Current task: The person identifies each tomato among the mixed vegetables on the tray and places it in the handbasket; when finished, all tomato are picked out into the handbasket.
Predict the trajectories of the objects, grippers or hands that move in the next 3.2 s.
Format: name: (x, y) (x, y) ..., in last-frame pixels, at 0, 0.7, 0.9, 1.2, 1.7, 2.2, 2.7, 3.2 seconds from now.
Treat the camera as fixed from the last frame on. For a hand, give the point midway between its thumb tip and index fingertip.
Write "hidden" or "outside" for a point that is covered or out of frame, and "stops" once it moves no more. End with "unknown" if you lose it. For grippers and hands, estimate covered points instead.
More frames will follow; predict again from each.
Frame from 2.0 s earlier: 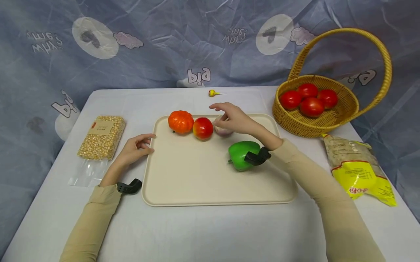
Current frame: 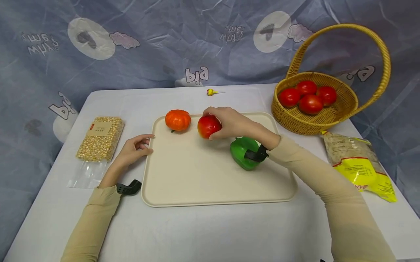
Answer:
red-yellow tomato: (209, 127) (232, 115) (241, 111) (259, 107) (286, 102) (302, 103) (299, 108) (299, 109)
right hand: (211, 127) (235, 116) (244, 113) (263, 107) (290, 101) (309, 99) (304, 106) (304, 107)

